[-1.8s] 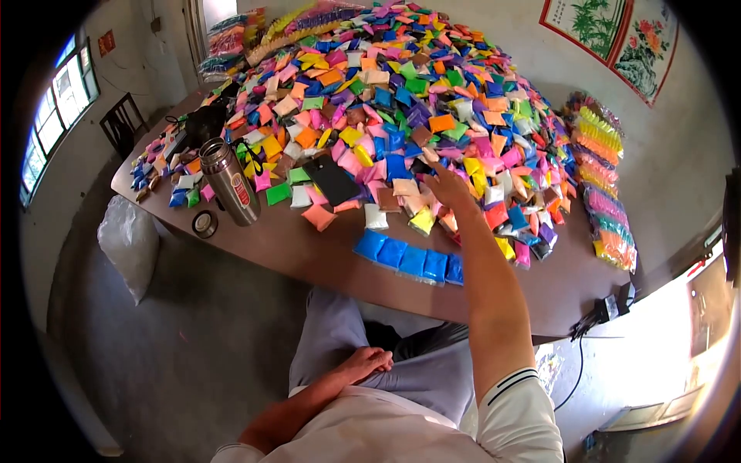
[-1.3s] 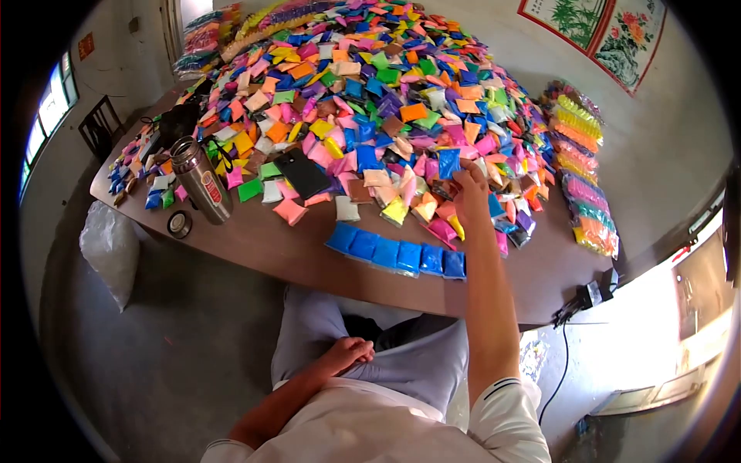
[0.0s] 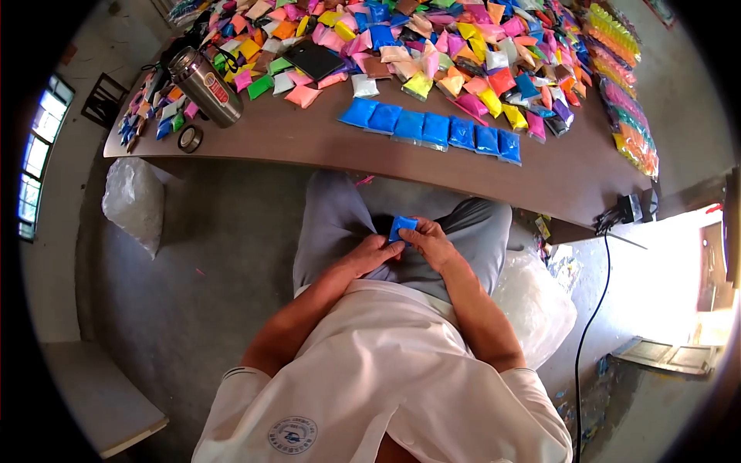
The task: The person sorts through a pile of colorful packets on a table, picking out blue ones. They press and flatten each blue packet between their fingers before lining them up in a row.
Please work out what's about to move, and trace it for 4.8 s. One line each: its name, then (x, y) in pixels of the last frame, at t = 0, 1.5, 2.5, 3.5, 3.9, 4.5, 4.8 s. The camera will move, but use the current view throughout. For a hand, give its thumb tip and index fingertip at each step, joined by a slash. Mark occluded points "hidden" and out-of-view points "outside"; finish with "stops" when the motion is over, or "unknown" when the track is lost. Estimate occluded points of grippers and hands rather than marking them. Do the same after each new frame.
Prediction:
left hand: (403, 245)/(399, 257) (397, 233)/(398, 254) (395, 231)/(399, 248) (399, 240)/(399, 254) stops
right hand: (403, 231)/(401, 229) (415, 221)/(403, 220) stops

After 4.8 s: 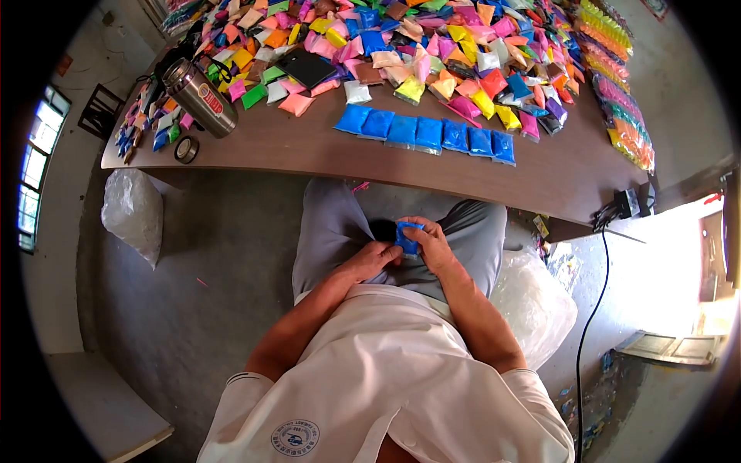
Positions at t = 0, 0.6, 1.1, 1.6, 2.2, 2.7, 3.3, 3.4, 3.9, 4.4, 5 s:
blue packet: (408, 237) (405, 233) (404, 232) (404, 233) (406, 232) (406, 233) (405, 232) (404, 233) (403, 231) (404, 230) (539, 157)
right hand: (407, 229)/(401, 226) (412, 229)/(402, 232) (411, 224)/(405, 229) (412, 224)/(405, 227) (401, 237)/(399, 243) (399, 229)/(399, 241) (407, 225)/(401, 233) (409, 225)/(402, 234) (406, 229)/(400, 235) (404, 234)/(403, 235) (547, 151)/(549, 159)

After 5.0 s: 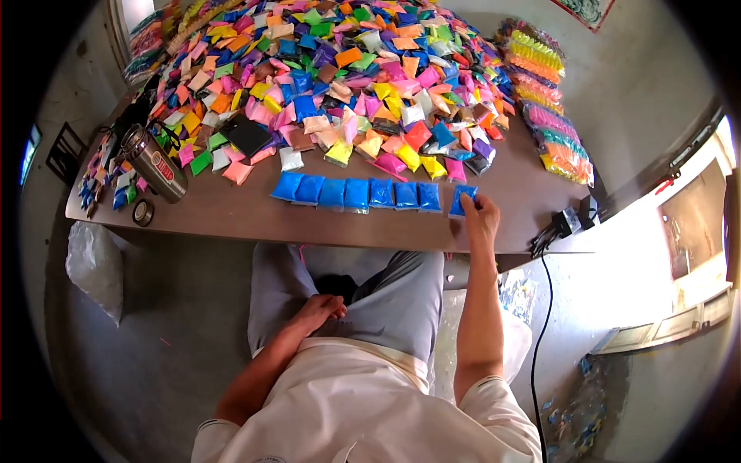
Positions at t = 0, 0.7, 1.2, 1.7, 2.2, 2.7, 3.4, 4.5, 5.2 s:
blue packet: (306, 108) (306, 108) (306, 108) (306, 108) (306, 108) (304, 104) (349, 131) (330, 293) (338, 291)
left hand: (341, 297)/(343, 312) (340, 298)/(342, 311) (337, 297)/(340, 310) (334, 301)/(340, 314) (333, 289)/(338, 301) (328, 284)/(337, 297) (332, 293)/(339, 304) (323, 289)/(337, 300) (317, 285)/(338, 301)
right hand: (469, 194)/(473, 200) (454, 199)/(460, 192) (465, 193)/(469, 191) (394, 132)/(395, 129) (300, 111)/(302, 105) (307, 114)/(310, 105) (366, 134)/(351, 129) (342, 302)/(334, 294) (348, 288)/(340, 281)

